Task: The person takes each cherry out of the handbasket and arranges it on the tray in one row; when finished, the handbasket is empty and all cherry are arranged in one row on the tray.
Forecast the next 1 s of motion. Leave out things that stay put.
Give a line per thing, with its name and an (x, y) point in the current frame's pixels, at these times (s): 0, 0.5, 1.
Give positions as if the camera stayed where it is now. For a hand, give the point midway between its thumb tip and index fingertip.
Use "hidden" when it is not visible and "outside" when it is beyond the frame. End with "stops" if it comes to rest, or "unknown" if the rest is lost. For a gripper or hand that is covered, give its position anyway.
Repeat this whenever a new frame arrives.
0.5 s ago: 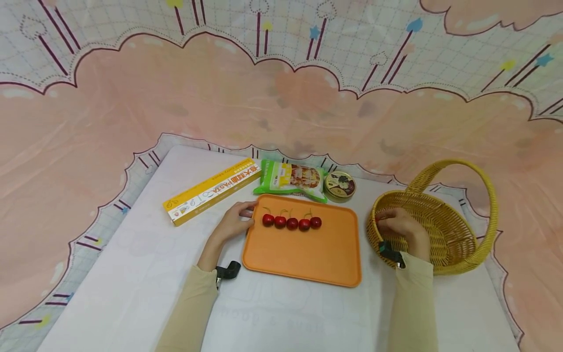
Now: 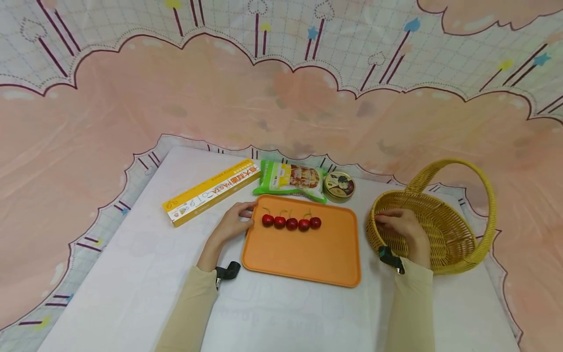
red cherry: hidden (377, 205) (345, 207)
right hand: (371, 216) (367, 205) (343, 203)

